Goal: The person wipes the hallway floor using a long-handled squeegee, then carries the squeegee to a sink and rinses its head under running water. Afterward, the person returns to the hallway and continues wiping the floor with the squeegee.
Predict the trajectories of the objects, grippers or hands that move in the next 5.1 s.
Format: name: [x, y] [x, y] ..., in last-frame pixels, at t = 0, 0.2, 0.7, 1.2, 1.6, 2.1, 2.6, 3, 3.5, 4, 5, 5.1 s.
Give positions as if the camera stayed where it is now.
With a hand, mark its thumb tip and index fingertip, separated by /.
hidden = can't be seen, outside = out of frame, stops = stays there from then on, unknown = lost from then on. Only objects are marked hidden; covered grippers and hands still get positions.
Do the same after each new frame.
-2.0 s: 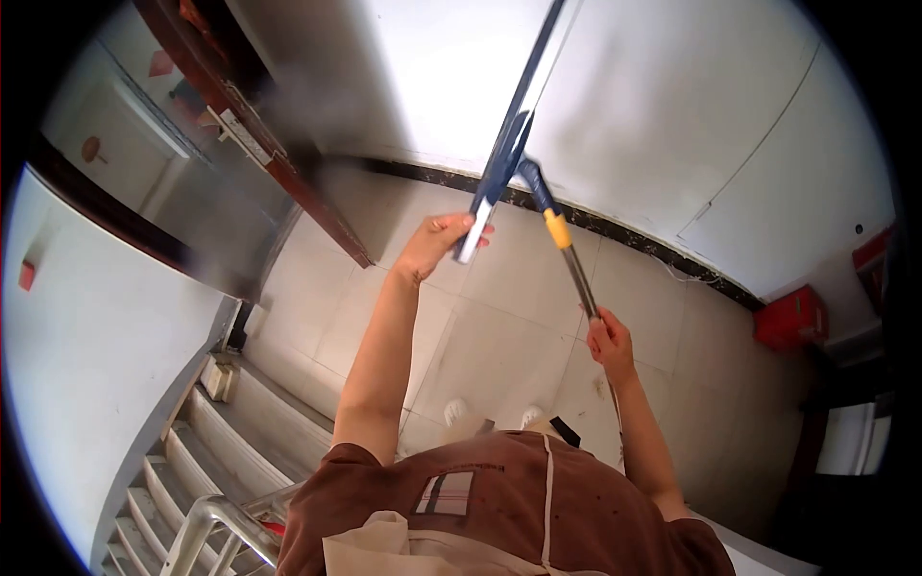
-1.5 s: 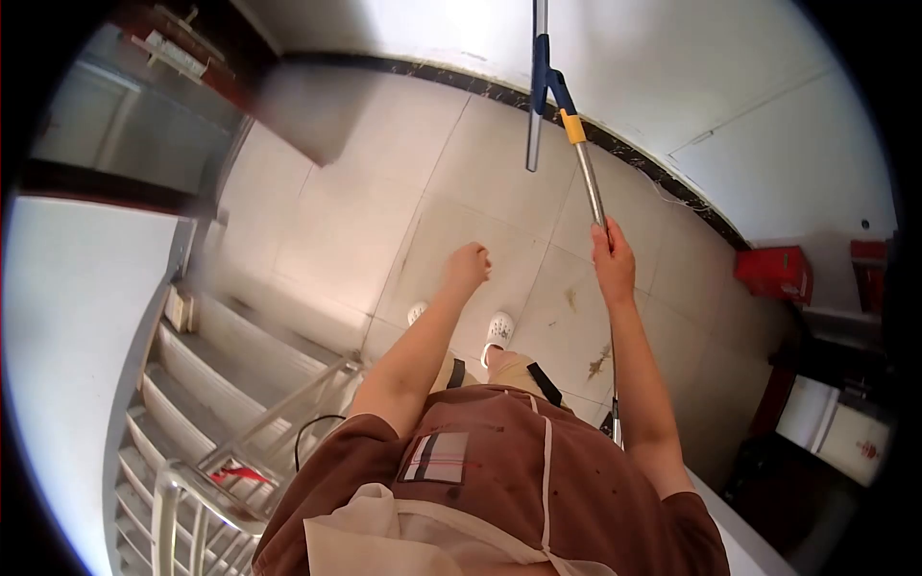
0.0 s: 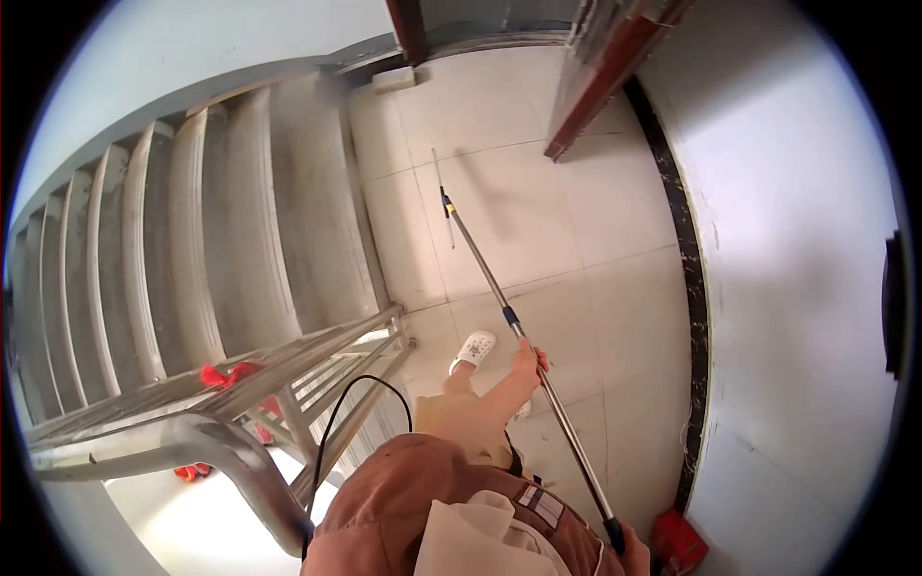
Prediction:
long-handled squeegee: [510, 314] [460, 277] [447, 212] [541, 286] [515, 131] [538, 293] [575, 407] [572, 208] [538, 88] [460, 144] [620, 389] [603, 363]
left hand: [520, 335]/[537, 349] [485, 298]/[494, 308] [485, 270]/[485, 273] [563, 367]/[551, 361] [519, 193]/[509, 187] [532, 357]/[529, 334] [581, 473]/[578, 476] [596, 253]/[596, 257] [583, 107]/[580, 105] [532, 143]/[535, 140] [632, 342]/[630, 352] [604, 317]/[604, 326]
right hand: [614, 545]/[622, 527] [598, 495]/[605, 464] [548, 397]/[550, 374] [570, 496]/[573, 481] [538, 270]/[539, 257] [561, 503]/[561, 483] outside [644, 426]/[656, 400] [651, 122]/[641, 108] [692, 188]/[648, 166] [800, 467]/[806, 464] [799, 434]/[792, 438]

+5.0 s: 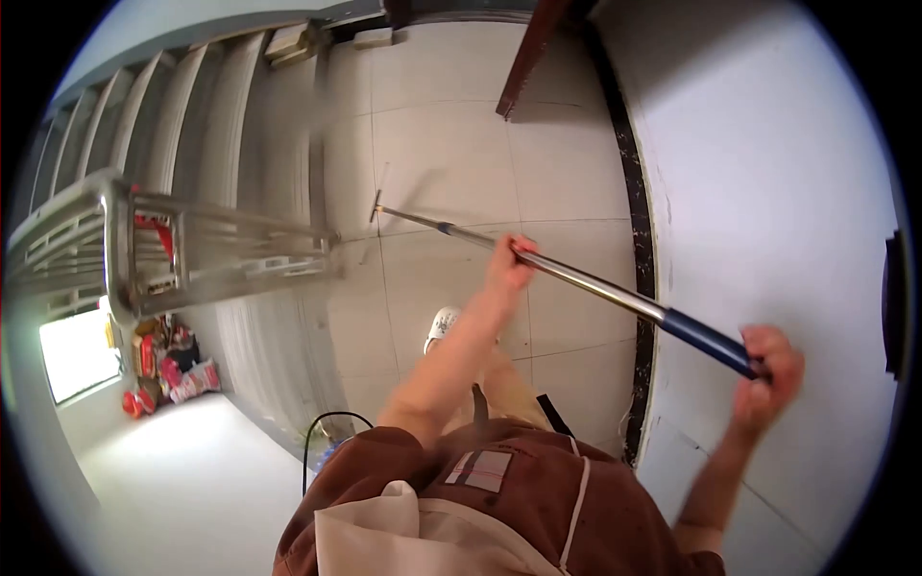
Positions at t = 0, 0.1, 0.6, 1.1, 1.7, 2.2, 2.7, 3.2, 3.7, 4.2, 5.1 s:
long-handled squeegee: [458, 232] [443, 206] [572, 263] [616, 254] [688, 296] [577, 264] [617, 197] [501, 223] [392, 158] [424, 372] [453, 359]
left hand: [515, 234]/[512, 243] [489, 210]/[486, 217] [605, 297]/[606, 300] [629, 286]/[629, 295] [674, 323]/[673, 320] [579, 297]/[577, 295] [641, 230]/[641, 228] [552, 262]/[553, 258] [465, 141]/[466, 140] [484, 310]/[483, 305] [456, 341]/[456, 337]
right hand: [745, 362]/[754, 357] [730, 308]/[721, 318] [764, 460]/[743, 474] [778, 504]/[760, 503] [773, 446]/[761, 451] [784, 442]/[758, 459] [773, 321]/[761, 340] [764, 426]/[752, 431] [559, 115]/[568, 165] [621, 560]/[646, 551] [578, 563]/[581, 551]

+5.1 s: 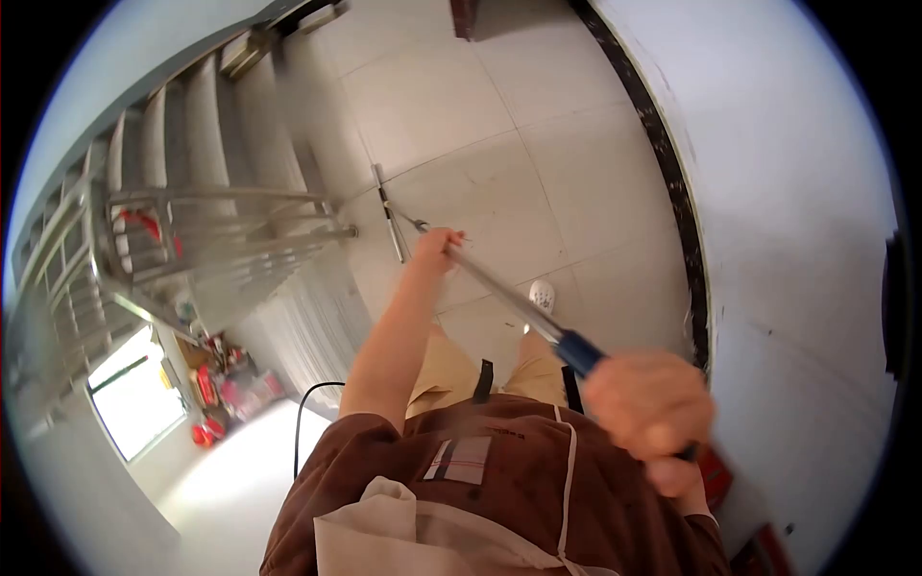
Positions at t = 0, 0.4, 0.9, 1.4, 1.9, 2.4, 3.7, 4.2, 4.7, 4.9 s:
long-handled squeegee: [425, 228] [496, 320] [510, 334] [538, 460] [574, 500] [489, 492] [336, 453] [366, 516] [515, 509] [447, 513]
left hand: [459, 240]/[458, 235] [530, 363]/[530, 361] [506, 313]/[504, 314] [508, 447]/[508, 447] [523, 478]/[524, 475] [426, 452]/[429, 448] [303, 407]/[305, 405] [324, 450]/[324, 447] [515, 430]/[516, 429] [425, 435]/[425, 434]
right hand: [640, 475]/[645, 454] outside outside outside outside outside [109, 470]/[114, 469] outside outside/[405, 572] outside

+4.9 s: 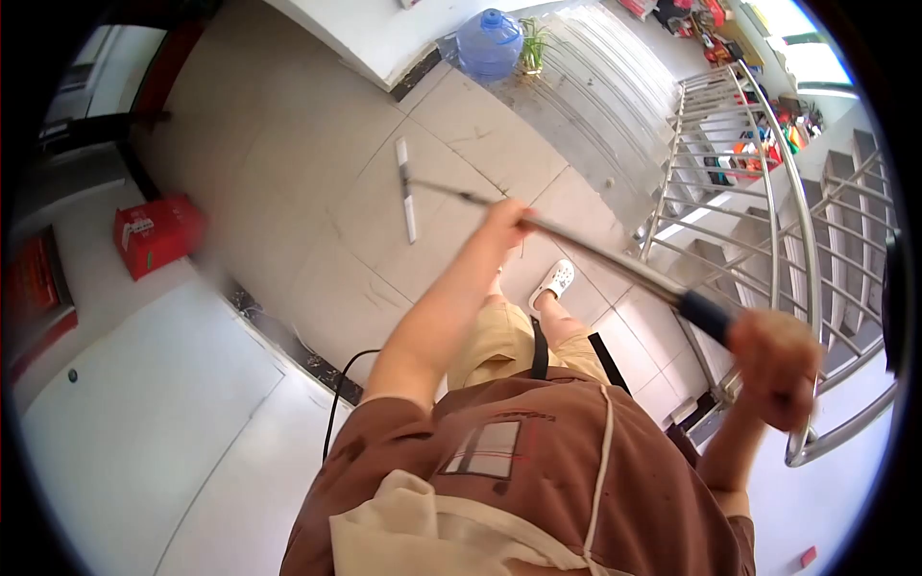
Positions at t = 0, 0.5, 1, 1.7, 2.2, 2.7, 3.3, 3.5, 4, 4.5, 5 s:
long-handled squeegee: [478, 200] [637, 167] [353, 330] [385, 219] [647, 194] [506, 461] [518, 398] [579, 254] [635, 221] [457, 474] [533, 468]
left hand: [527, 208]/[527, 207] [687, 212]/[684, 212] [415, 294]/[415, 293] [481, 228]/[482, 222] [628, 239]/[633, 239] [474, 472]/[476, 472] [473, 433]/[476, 431] [525, 329]/[529, 322] [560, 275]/[560, 279] [397, 468]/[400, 467] [486, 453]/[485, 453]
right hand: [784, 381]/[778, 392] [777, 507]/[776, 503] [557, 553]/[572, 534] outside/[595, 556] outside outside outside outside outside/[404, 555] outside outside

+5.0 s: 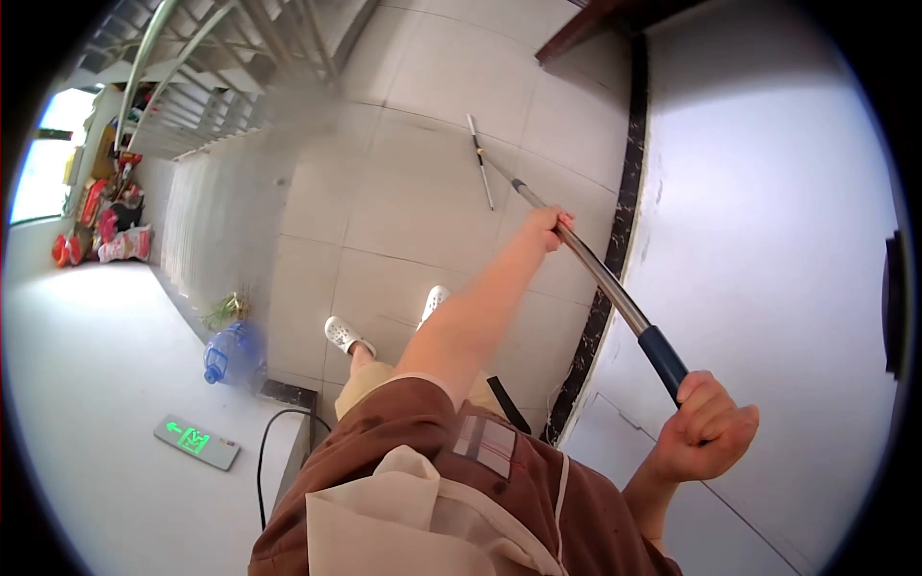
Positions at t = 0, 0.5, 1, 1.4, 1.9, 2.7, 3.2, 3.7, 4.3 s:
long-handled squeegee: [526, 193] [192, 312] [199, 286] [172, 266] [140, 263] [239, 333] [345, 541] outside outside
left hand: [565, 217]/[568, 216] [276, 262]/[280, 257] [249, 292]/[253, 297] [255, 365]/[257, 337] [264, 494]/[269, 493] [428, 537]/[431, 532] [457, 559]/[457, 557] outside outside
right hand: [755, 421]/[715, 438] [272, 467]/[310, 482] [211, 389]/[186, 343] [172, 281]/[173, 260] [144, 274]/[144, 256] [240, 329]/[246, 333] [344, 548]/[350, 546] outside outside

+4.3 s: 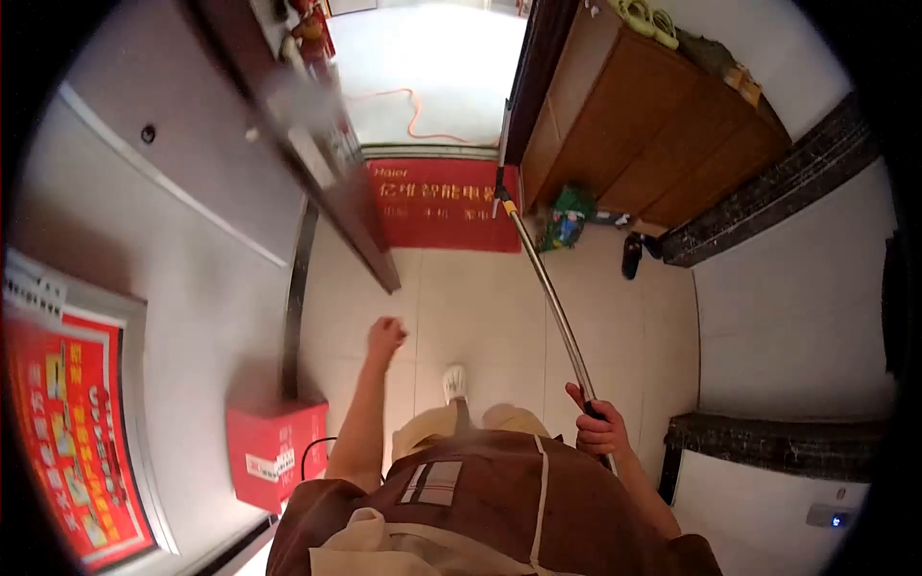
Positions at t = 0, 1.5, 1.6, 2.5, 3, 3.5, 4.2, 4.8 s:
long-handled squeegee: [588, 397] outside outside outside outside outside [675, 10] [714, 33]
left hand: [396, 322]/[398, 324] [421, 0]/[422, 2] [418, 1]/[419, 4] outside outside outside [624, 2]/[624, 1] [704, 36]/[704, 37]
right hand: [596, 403]/[570, 387] outside outside outside outside outside [672, 8]/[675, 11] [711, 31]/[714, 34]

